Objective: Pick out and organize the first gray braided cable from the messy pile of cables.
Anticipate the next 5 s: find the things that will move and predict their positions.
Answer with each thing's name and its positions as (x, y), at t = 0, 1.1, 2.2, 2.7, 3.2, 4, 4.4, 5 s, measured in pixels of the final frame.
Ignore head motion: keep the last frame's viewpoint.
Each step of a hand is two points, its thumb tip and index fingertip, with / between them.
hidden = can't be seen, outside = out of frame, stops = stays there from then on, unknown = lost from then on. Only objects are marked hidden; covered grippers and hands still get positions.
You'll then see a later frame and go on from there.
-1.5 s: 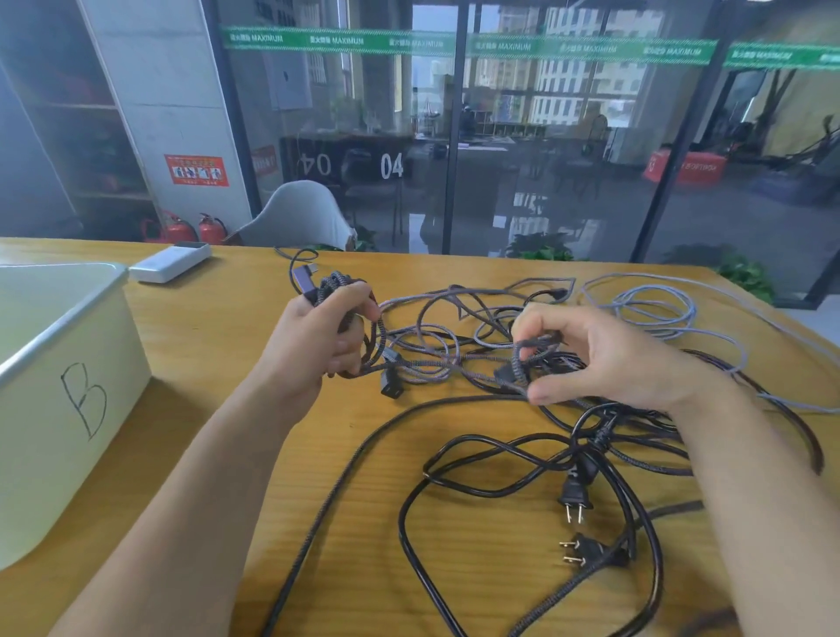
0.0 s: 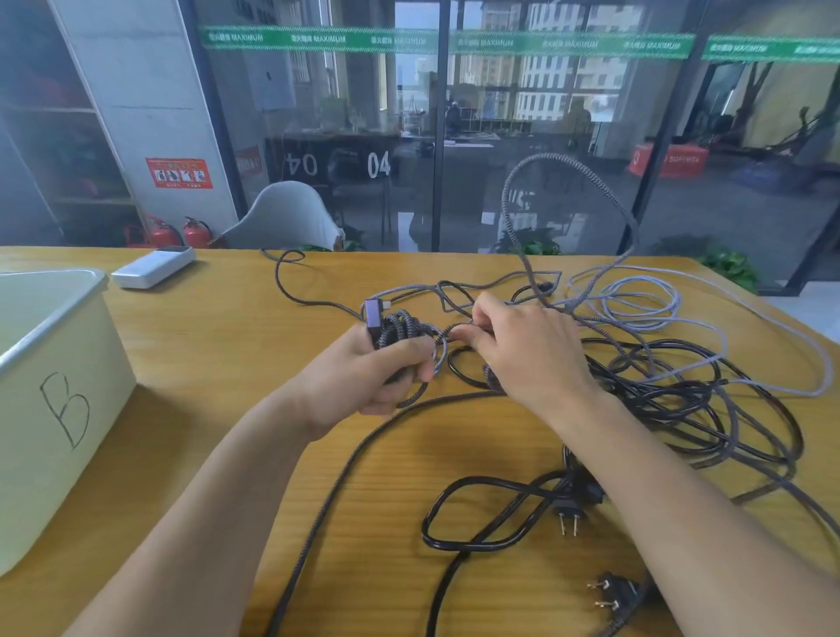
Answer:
gray braided cable with purple connectors: (400, 335) (384, 326) (344, 296) (360, 300) (352, 295) (351, 293) (362, 292) (327, 285)
left hand: (432, 344)/(415, 385) (418, 315)/(389, 357) (375, 290)/(390, 304) (391, 287)/(394, 324) (385, 286)/(391, 323) (386, 279)/(414, 295) (384, 273)/(392, 310) (295, 241)/(307, 274)
right hand: (449, 324)/(486, 331) (430, 324)/(445, 342) (434, 379)/(438, 397) (416, 347)/(392, 372) (425, 323)/(441, 348) (384, 350)/(413, 394) (378, 362)/(433, 414) (492, 420)/(507, 460)

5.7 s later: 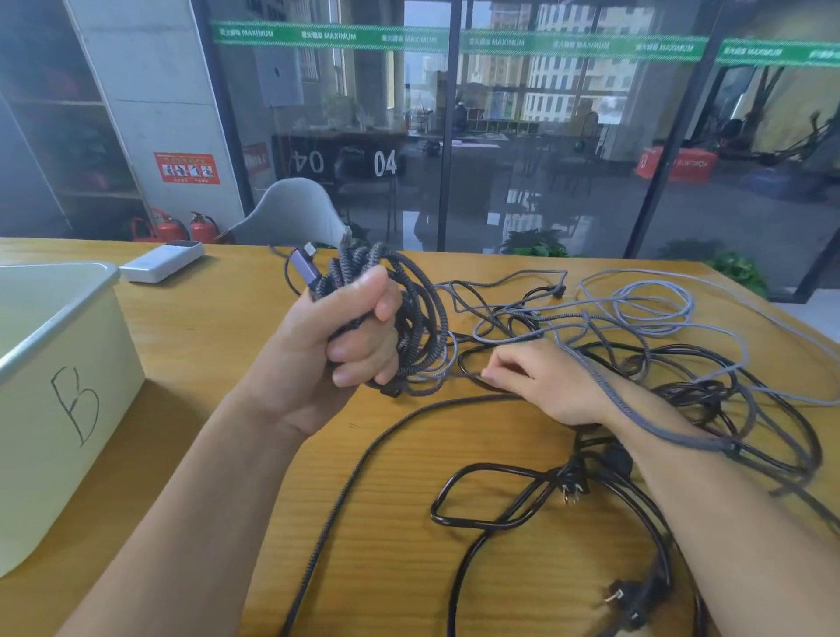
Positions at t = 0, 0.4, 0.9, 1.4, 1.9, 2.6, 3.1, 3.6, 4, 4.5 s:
gray braided cable with purple connectors: (394, 305) (432, 337) (447, 352) (364, 314) (371, 302) (350, 290) (357, 288) (452, 352) (461, 368) (461, 362)
left hand: (386, 274)/(384, 318) (470, 346)/(446, 372) (471, 386)/(450, 399) (396, 326)/(395, 343) (408, 293)/(424, 295) (379, 267)/(374, 307) (373, 258)/(376, 299) (496, 382)/(458, 406) (501, 404)/(450, 403) (512, 413)/(451, 411)
right hand: (480, 370)/(501, 393) (486, 308)/(498, 330) (470, 314)/(464, 331) (467, 342)/(447, 362) (413, 388)/(398, 411) (413, 375)/(437, 387) (452, 385)/(498, 409) (466, 361)/(520, 376) (473, 340)/(491, 352) (475, 332)/(489, 344)

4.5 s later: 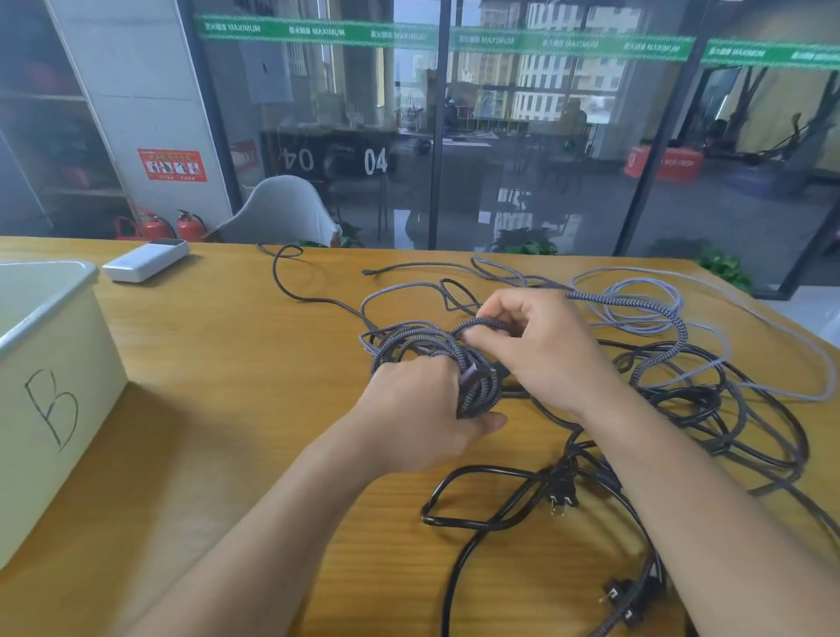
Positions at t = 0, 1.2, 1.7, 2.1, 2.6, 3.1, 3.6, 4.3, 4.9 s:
gray braided cable with purple connectors: (453, 361) (368, 309) (389, 312) (380, 315) (442, 341) (442, 357) (393, 340) (387, 317) (410, 319)
left hand: (504, 412)/(443, 410) (397, 319)/(415, 314) (412, 298)/(451, 305) (379, 292)/(410, 316) (478, 356)/(473, 386) (476, 387)/(460, 401) (421, 344)/(387, 378) (424, 310)/(423, 332) (422, 311)/(460, 316)
right hand: (467, 331)/(481, 342) (433, 393)/(414, 410) (382, 416)/(407, 459) (455, 415)/(498, 434) (473, 328)/(528, 354) (471, 324)/(501, 371) (455, 351)/(486, 386) (404, 395)/(404, 440) (387, 419)/(445, 474)

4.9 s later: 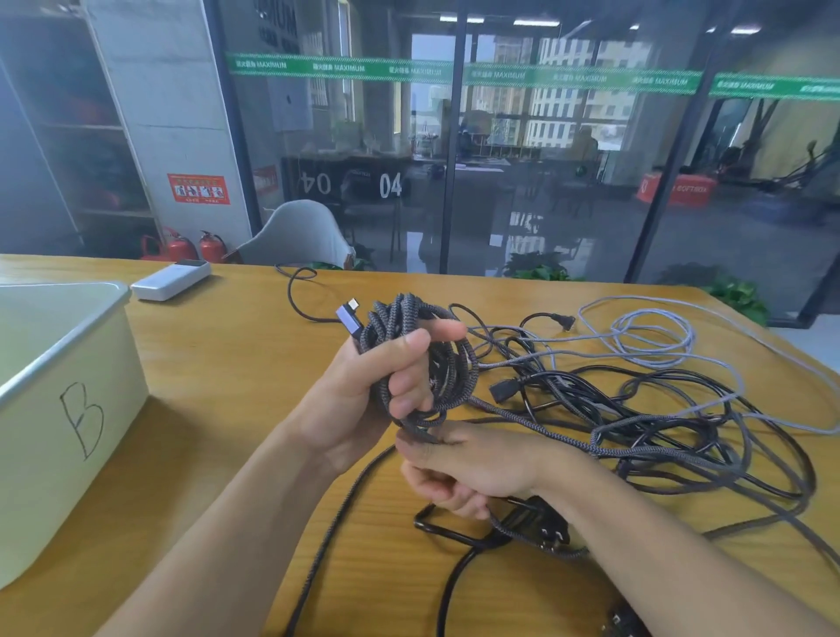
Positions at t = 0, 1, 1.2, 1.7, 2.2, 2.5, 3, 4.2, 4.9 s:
gray braided cable with purple connectors: (413, 344) (450, 386) (460, 396) (413, 352) (370, 331) (381, 334) (386, 336) (443, 381) (416, 364)
left hand: (424, 338)/(461, 342) (486, 431)/(450, 460) (494, 438)/(484, 441) (445, 377)/(429, 396) (375, 326)/(401, 311) (393, 302)/(430, 311) (379, 292)/(422, 323) (467, 370)/(480, 409) (427, 335)/(447, 370)
right hand: (389, 438)/(445, 495) (473, 362)/(500, 378) (463, 353)/(496, 367) (462, 339)/(426, 341) (428, 410)/(411, 439) (396, 442)/(429, 502) (466, 417)/(484, 426) (488, 402)/(504, 279) (558, 312)/(552, 284)

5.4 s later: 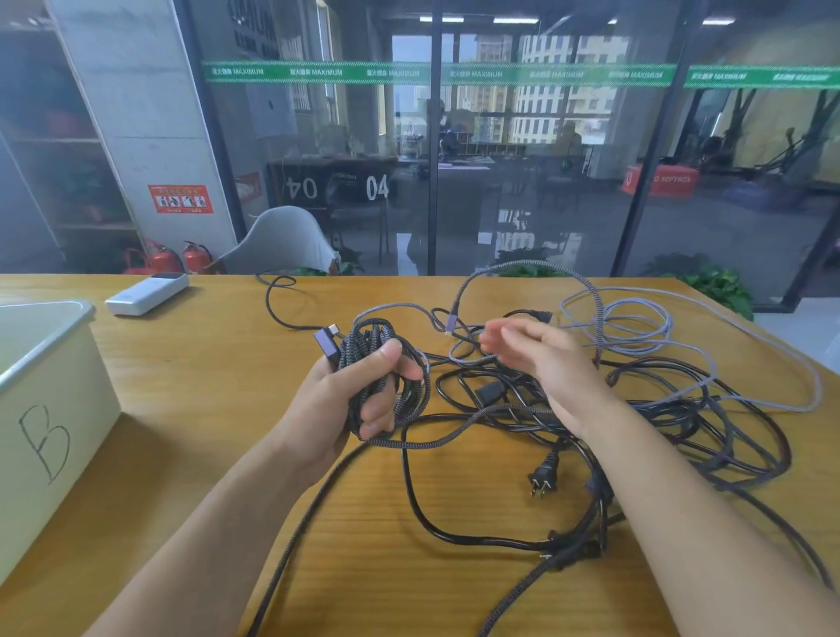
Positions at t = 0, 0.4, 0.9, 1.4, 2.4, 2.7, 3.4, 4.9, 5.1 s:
gray braided cable with purple connectors: (381, 370) (381, 366) (391, 370) (422, 394) (354, 349) (352, 342) (375, 358) (437, 404) (437, 404)
left hand: (395, 344)/(417, 377) (382, 331)/(412, 369) (395, 359)/(408, 402) (462, 423)/(444, 442) (398, 332)/(391, 370) (379, 339)/(397, 327) (403, 375)/(417, 374) (444, 373)/(440, 355) (451, 367)/(436, 355)
right hand: (506, 335)/(485, 329) (471, 404)/(469, 422) (458, 337)/(503, 362) (442, 329)/(442, 370) (383, 433)/(373, 465) (391, 433)/(404, 472) (489, 304)/(477, 314) (449, 319)/(421, 340) (443, 310)/(427, 336)

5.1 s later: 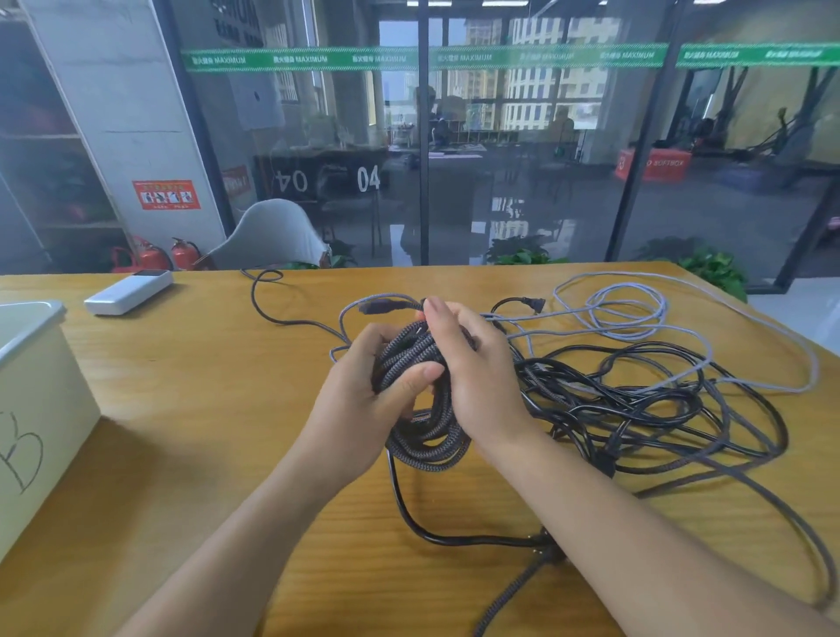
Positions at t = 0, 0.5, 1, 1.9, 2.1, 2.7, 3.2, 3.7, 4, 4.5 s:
gray braided cable with purple connectors: (424, 397) (425, 378) (388, 358) (398, 362) (396, 360) (358, 350) (376, 347) (389, 357) (387, 353) (383, 354)
left hand: (437, 358)/(422, 346) (404, 339)/(417, 335) (350, 314)/(373, 317) (378, 324)/(396, 333) (380, 324)/(393, 329) (326, 304)/(341, 336) (334, 302)/(357, 341) (352, 311)/(381, 333) (353, 303)/(374, 339) (360, 312)/(372, 350)
right hand: (427, 298)/(413, 327) (458, 308)/(425, 318) (440, 353)/(426, 348) (404, 331)/(400, 321) (416, 324)/(434, 275) (410, 328)/(408, 335) (401, 393)/(402, 380) (417, 374)/(398, 358) (425, 384)/(383, 319) (389, 331)/(398, 341)

